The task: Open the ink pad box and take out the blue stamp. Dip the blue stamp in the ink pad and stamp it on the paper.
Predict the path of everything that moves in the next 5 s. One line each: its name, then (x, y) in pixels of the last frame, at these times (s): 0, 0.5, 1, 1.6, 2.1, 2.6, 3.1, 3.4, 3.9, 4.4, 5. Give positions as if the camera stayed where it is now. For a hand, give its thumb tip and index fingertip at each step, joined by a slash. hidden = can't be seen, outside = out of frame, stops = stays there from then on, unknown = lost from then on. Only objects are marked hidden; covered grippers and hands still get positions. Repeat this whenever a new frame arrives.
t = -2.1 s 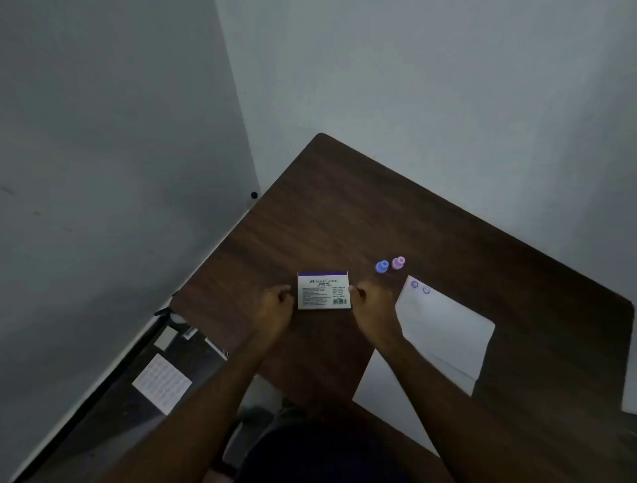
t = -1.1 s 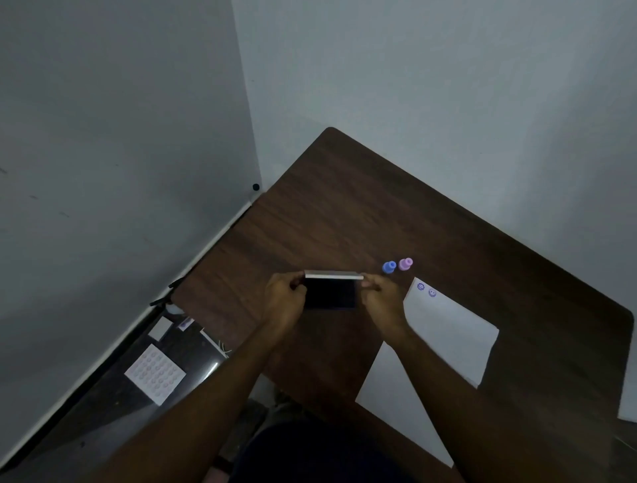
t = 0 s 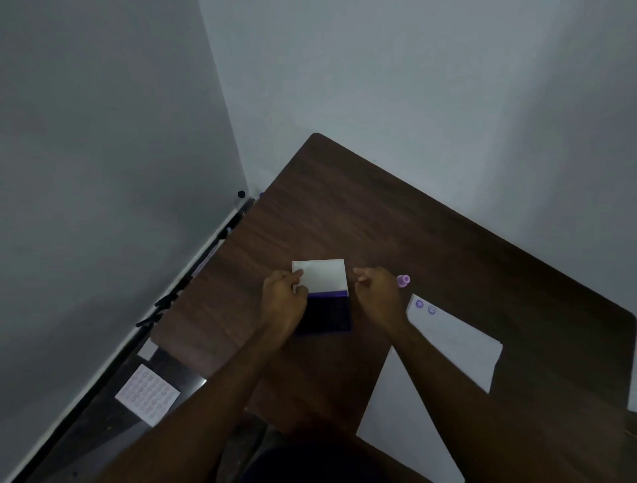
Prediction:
blue stamp: (387, 286) (386, 285) (383, 280) (369, 285) (360, 287) (357, 289) (349, 291) (351, 290) (361, 282) (361, 281) (358, 288)
blue stamp cap: hidden hidden hidden (361, 283) (351, 286) (293, 293) (269, 309) (268, 311) (270, 311) (273, 310) hidden
left hand: (300, 286)/(297, 269) (320, 289)/(327, 278) (337, 289)/(342, 277) (360, 289)/(361, 276) (349, 293)/(353, 281) (294, 301)/(294, 285) (270, 312)/(267, 300) (274, 316)/(269, 299) (354, 306)/(344, 264) (364, 297)/(348, 266) (359, 305)/(353, 269)
right hand: (360, 283)/(354, 277) (383, 290)/(389, 291) (378, 278)/(379, 280) (368, 288)/(365, 279) (355, 293)/(354, 281) (355, 293)/(354, 278) (349, 294)/(346, 281) (358, 296)/(349, 283) (366, 290)/(354, 274) (367, 289)/(350, 272) (364, 289)/(346, 280)

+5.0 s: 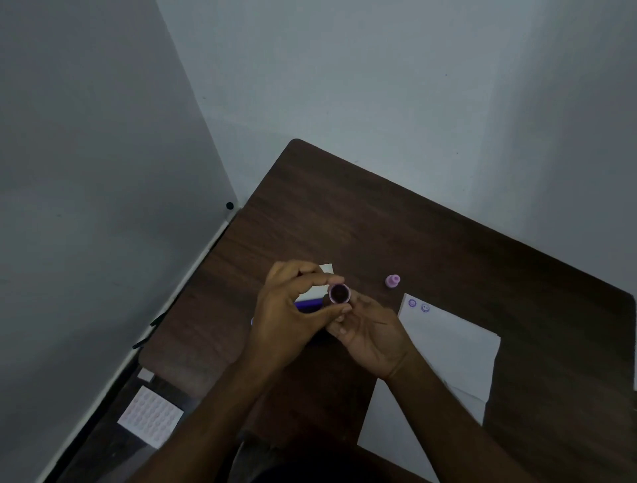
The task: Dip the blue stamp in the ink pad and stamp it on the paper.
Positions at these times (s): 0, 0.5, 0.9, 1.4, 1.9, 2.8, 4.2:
blue stamp: (339, 294) (319, 316) (308, 321) (307, 320) (306, 320) (325, 318) (413, 325)
left hand: (343, 311)/(334, 275) (312, 354)/(289, 297) (307, 342)/(290, 303) (304, 339)/(289, 301) (303, 339)/(289, 302) (319, 341)/(299, 297) (409, 345)/(399, 316)
right hand: (347, 295)/(329, 286) (321, 316)/(320, 316) (303, 332)/(307, 318) (302, 339)/(307, 317) (301, 342)/(306, 314) (325, 317)/(321, 320) (426, 331)/(407, 318)

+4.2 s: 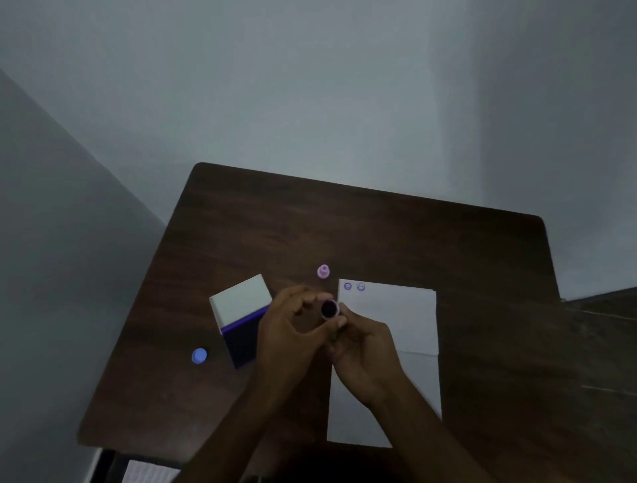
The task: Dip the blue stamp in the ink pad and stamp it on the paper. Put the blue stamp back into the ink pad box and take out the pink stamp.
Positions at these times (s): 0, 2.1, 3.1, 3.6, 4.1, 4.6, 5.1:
blue stamp: (329, 309) (369, 290) (368, 289) (385, 303) (345, 306) (285, 316) (259, 326)
left hand: (332, 328)/(319, 305) (363, 299)/(339, 296) (363, 287)/(334, 297) (360, 297)/(355, 275) (327, 296)/(330, 292) (249, 323)/(252, 314) (207, 361)/(186, 346)
right hand: (338, 311)/(319, 304) (363, 302)/(372, 293) (359, 298)/(367, 288) (380, 306)/(383, 308) (344, 307)/(345, 298) (292, 317)/(285, 312) (266, 328)/(258, 325)

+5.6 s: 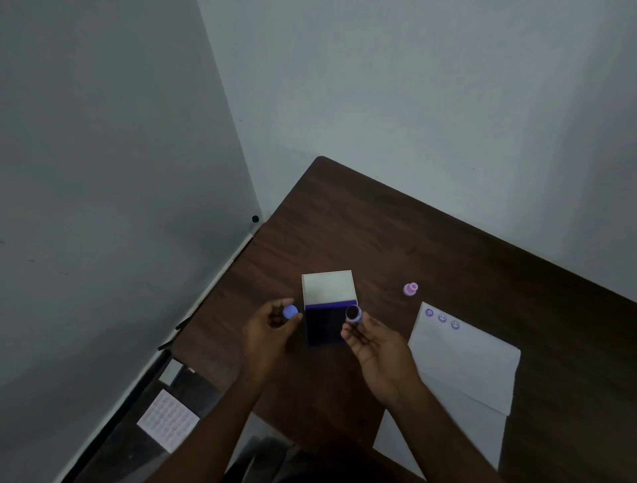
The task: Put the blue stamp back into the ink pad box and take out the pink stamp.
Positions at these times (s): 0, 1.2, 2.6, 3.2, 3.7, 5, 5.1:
blue stamp: (353, 315) (349, 314) (364, 303) (391, 283) stops
blue stamp cap: (291, 312) (344, 314) (359, 303) (390, 286) stops
left hand: (300, 318)/(291, 302) (355, 328)/(344, 304) (365, 317)/(359, 288) (374, 297)/(371, 277) (381, 279)/(378, 265) (384, 276)/(387, 271) (395, 278)/(393, 263)
right hand: (360, 319)/(350, 313) (354, 317)/(344, 312) (368, 306)/(358, 300) (386, 285)/(390, 282) (389, 278)/(395, 279) (407, 279)/(409, 277) (403, 283)/(406, 276)

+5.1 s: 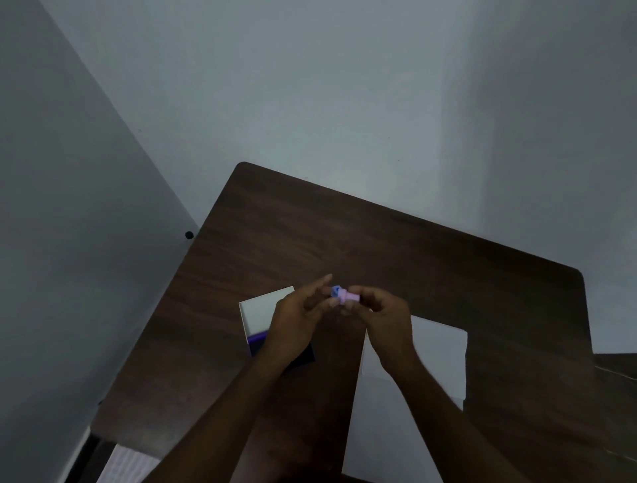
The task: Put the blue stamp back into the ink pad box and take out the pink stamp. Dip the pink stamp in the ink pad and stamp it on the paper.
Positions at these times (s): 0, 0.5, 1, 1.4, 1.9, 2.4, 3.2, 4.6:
pink stamp: (349, 297) (336, 317) (325, 325) (303, 333) (290, 333) (278, 344) (288, 356) (274, 348)
pink stamp cap: (341, 296) (327, 313) (268, 334) (221, 350) (229, 355) hidden hidden hidden
left hand: (334, 298)/(332, 278) (327, 318)/(325, 305) (269, 345)/(267, 327) (227, 358)/(220, 343) (233, 363)/(226, 346) (283, 360)/(274, 328) (296, 366)/(275, 337) (276, 371)/(257, 330)
right hand: (344, 300)/(347, 290) (329, 325)/(328, 311) (324, 330)/(320, 321) (304, 345)/(301, 324) (292, 349)/(287, 320) (285, 349)/(272, 329) (296, 346)/(272, 343) (273, 369)/(276, 341)

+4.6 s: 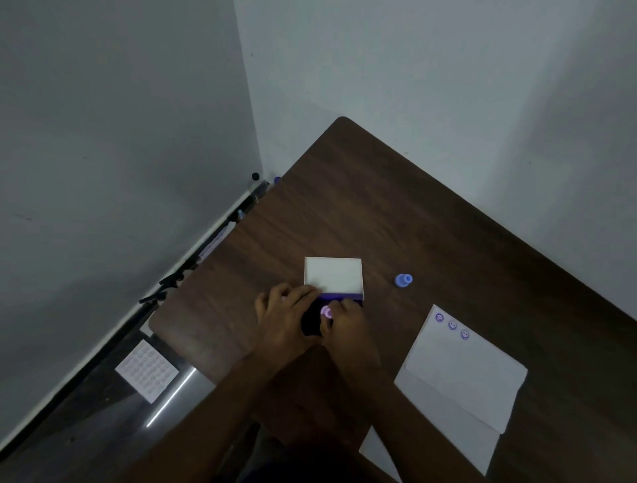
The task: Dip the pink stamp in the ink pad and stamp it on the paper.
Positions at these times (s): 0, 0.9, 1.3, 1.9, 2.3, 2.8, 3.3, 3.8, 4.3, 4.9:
pink stamp: (326, 312) (324, 311) (324, 310) (356, 308) (418, 313) (461, 333) (490, 381) (478, 350) (473, 345) (471, 342)
left hand: (325, 335)/(316, 289) (323, 330)/(316, 288) (324, 329)/(317, 287) (350, 326)/(339, 283) (430, 335)/(431, 299) (458, 360)/(456, 315) (481, 397)/(489, 364) (458, 355)/(466, 329) (467, 340)/(451, 312) (462, 345)/(455, 311)
right hand: (318, 331)/(326, 306) (314, 335)/(324, 304) (313, 336)/(323, 304) (355, 305)/(350, 309) (414, 319)/(395, 299) (459, 337)/(426, 304) (501, 380)/(477, 373) (461, 350)/(468, 362) (467, 341)/(470, 347) (464, 335)/(470, 338)

